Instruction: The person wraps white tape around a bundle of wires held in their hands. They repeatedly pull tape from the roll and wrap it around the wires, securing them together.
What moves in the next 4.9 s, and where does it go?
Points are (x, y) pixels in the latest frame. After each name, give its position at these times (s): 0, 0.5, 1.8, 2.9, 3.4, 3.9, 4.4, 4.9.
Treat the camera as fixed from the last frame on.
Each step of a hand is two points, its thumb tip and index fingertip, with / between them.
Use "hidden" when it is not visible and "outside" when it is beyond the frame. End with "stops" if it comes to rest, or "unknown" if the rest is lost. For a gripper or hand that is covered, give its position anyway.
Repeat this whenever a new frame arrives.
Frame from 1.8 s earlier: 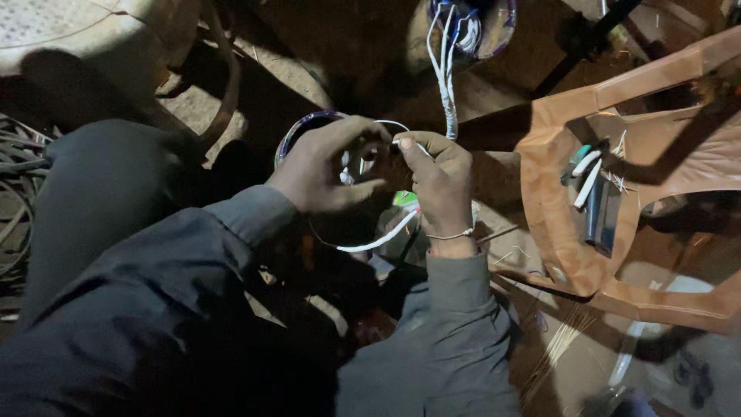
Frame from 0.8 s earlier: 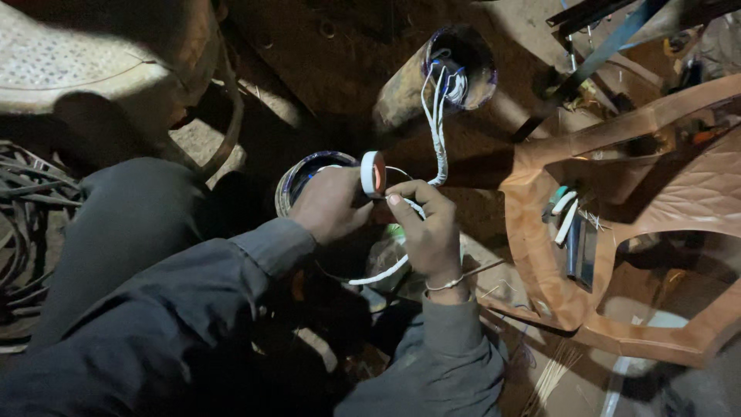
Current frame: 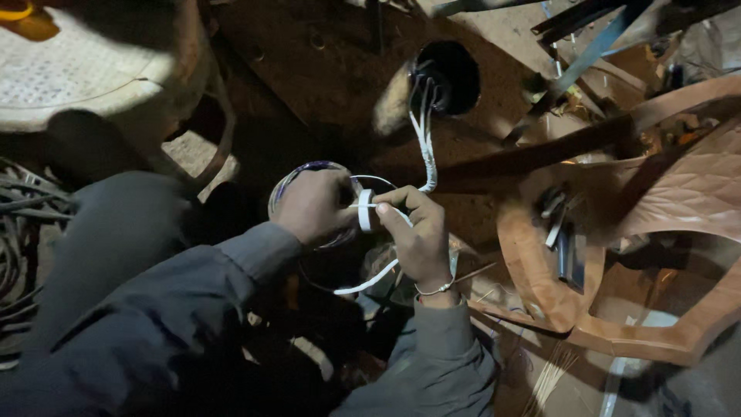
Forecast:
white tape roll: (366, 210) (369, 201) (366, 215) (373, 182) (370, 203) (349, 240) (375, 192) (361, 198)
white taped wire bundle: (387, 208) (383, 209) (392, 206) (386, 209) (384, 213) (373, 219) stops
left hand: (370, 218)/(354, 200) (361, 225)/(357, 205) (371, 183)/(364, 179) (359, 217)/(367, 185) (362, 231)/(366, 198) (350, 213)/(348, 192) (342, 230)/(362, 195) (343, 227)/(350, 205)
right hand: (385, 204)/(378, 203) (379, 205)/(372, 207) (386, 229)/(383, 224) (374, 200)/(378, 193) (387, 202)/(387, 213) (363, 253)/(368, 246) (370, 207)/(372, 204) (386, 204)/(380, 214)

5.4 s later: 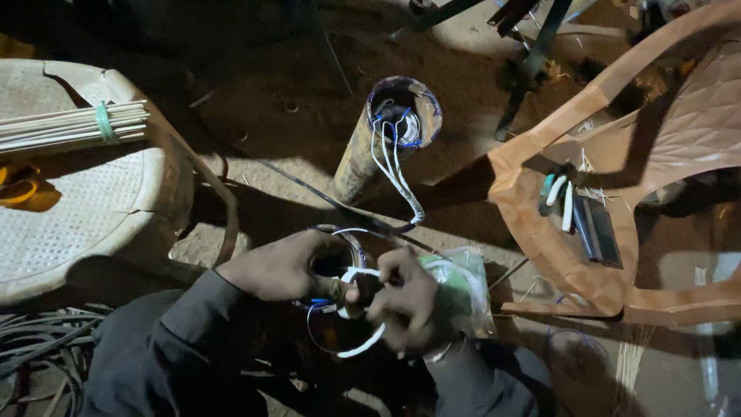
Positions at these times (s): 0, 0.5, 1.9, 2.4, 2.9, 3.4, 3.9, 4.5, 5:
white tape roll: (347, 295) (336, 291) (359, 238) (339, 292) (366, 269) (387, 232) (369, 240) stops
white taped wire bundle: (366, 272) (375, 271) (367, 256) (372, 270) (385, 271) (379, 256) (366, 264) (368, 265) (371, 268)
left hand: (353, 280)/(346, 256) (346, 249)/(353, 240) (361, 274)/(359, 245) (348, 258)/(357, 245) (362, 252)/(368, 245) (358, 271)/(370, 239) (355, 279)/(368, 247) (354, 283)/(363, 250) (351, 287)/(362, 255)
right hand: (360, 298)/(372, 301) (361, 307)/(367, 295) (376, 258)/(380, 254) (371, 303)/(376, 299) (368, 291)/(379, 285) (380, 262)/(384, 257) (373, 266)/(374, 258) (374, 264)/(376, 247) (380, 266)/(382, 266)

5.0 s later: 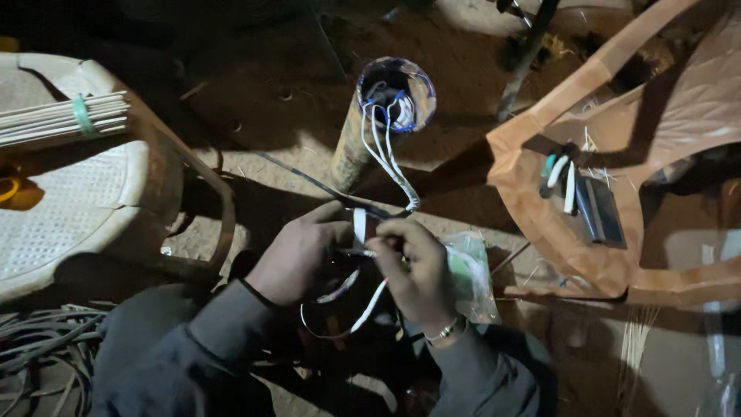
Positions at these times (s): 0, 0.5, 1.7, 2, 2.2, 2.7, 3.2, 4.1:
white tape roll: (359, 225) (348, 271) (362, 276) (388, 223) (354, 299) (388, 246) (368, 219) (359, 245)
white taped wire bundle: (366, 253) (374, 261) (375, 259) (380, 250) (374, 270) (378, 269) (367, 264) (349, 256)
left hand: (347, 272)/(357, 240) (357, 284)/(364, 245) (350, 287)/(364, 250) (365, 275)/(373, 240) (360, 262)/(361, 244) (357, 266)/(368, 247) (346, 264)/(360, 234) (329, 266)/(324, 232)
right hand: (375, 250)/(377, 250) (389, 263)/(388, 255) (387, 272)/(389, 275) (385, 254)/(381, 246) (377, 299)/(390, 272) (376, 277)/(378, 262) (382, 251)/(381, 223) (376, 261)/(385, 272)

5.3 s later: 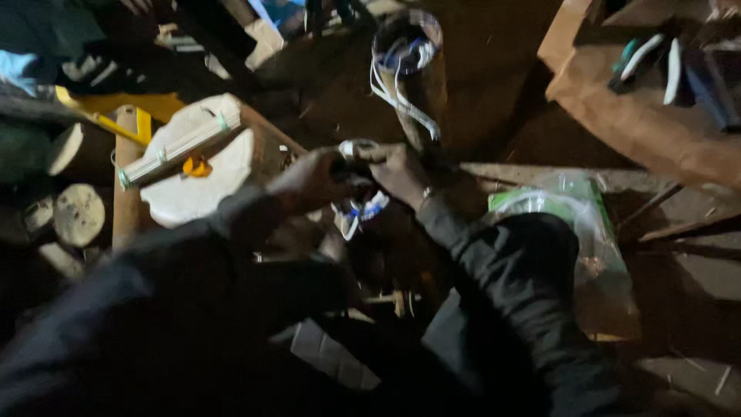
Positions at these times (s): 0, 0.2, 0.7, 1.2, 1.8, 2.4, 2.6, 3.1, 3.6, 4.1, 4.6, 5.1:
white tape roll: (357, 151) (367, 156) (386, 174) (375, 177) (373, 182) (372, 192) (374, 170) (358, 208) (382, 159) (370, 210) (374, 181) (391, 166)
white taped wire bundle: (357, 176) (366, 183) (386, 193) (369, 198) (371, 195) (372, 192) (364, 193) (359, 184) (383, 187) (397, 197) (399, 205) (398, 195)
left hand: (359, 190)/(360, 171) (353, 187)/(345, 178) (355, 165)/(371, 163) (360, 200)/(373, 188) (364, 208)/(361, 200) (361, 216)/(361, 203) (365, 196)/(370, 186) (367, 201)/(388, 176) (368, 181)/(373, 152) (371, 217)/(392, 196) (364, 201)/(374, 167) (347, 186)/(377, 144)
right hand: (363, 159)/(355, 150) (366, 168)/(362, 159) (394, 198)/(391, 191) (379, 192)/(382, 190) (389, 189)/(388, 183) (373, 195)/(388, 171) (381, 190)/(381, 176) (370, 210)/(377, 206) (414, 208)/(396, 185) (431, 190)/(411, 184) (421, 220)/(420, 220) (397, 194)/(388, 195)

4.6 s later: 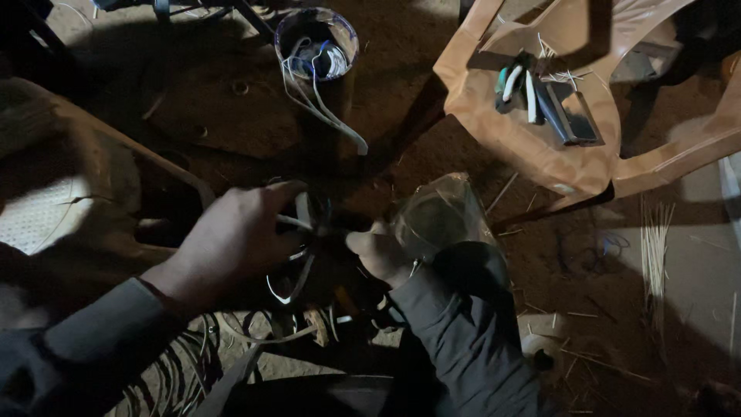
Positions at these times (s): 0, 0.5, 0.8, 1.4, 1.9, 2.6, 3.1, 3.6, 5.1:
white tape roll: (310, 211) (317, 189) (322, 216) (308, 245) (316, 197) (322, 197) (320, 195) (309, 209) (318, 217)
white taped wire bundle: (328, 231) (332, 222) (342, 223) (310, 228) (301, 220) (327, 224) (333, 219) (317, 220) (341, 206)
left hand: (302, 237)/(306, 194) (262, 215)/(300, 165) (292, 237)/(305, 180) (302, 250)/(297, 220) (281, 236)/(278, 164) (328, 230)/(312, 201) (330, 230)/(317, 181) (318, 240)/(312, 189) (334, 245)/(332, 166)
right hand: (344, 240)/(341, 239) (338, 223)/(320, 223) (338, 226)/(323, 219) (340, 257)/(341, 199) (314, 252)/(323, 216) (337, 223)/(318, 226) (375, 222)/(346, 210) (340, 230)/(338, 208) (341, 225)/(340, 207)

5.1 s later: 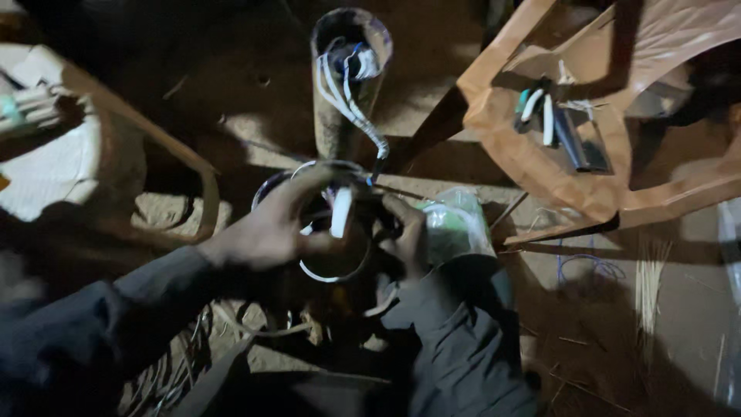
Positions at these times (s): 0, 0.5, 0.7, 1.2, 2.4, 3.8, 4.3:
white tape roll: (340, 212) (346, 192) (340, 187) (340, 189) hidden (335, 173) (346, 220)
white taped wire bundle: (359, 205) (331, 213) (351, 212) (329, 211) (353, 206) (330, 196) (347, 201)
left hand: (353, 241)/(359, 164) (329, 229)/(340, 171) (340, 214)/(324, 173) (307, 212)/(316, 182) (340, 258)/(355, 214) (321, 217)/(307, 148) (345, 237)/(353, 186)
right hand: (357, 223)/(357, 206) (358, 223)/(353, 210) (358, 217)/(363, 213) (356, 220)/(355, 214) (367, 211)/(366, 202) (350, 202)/(355, 200) (345, 224)/(357, 196)

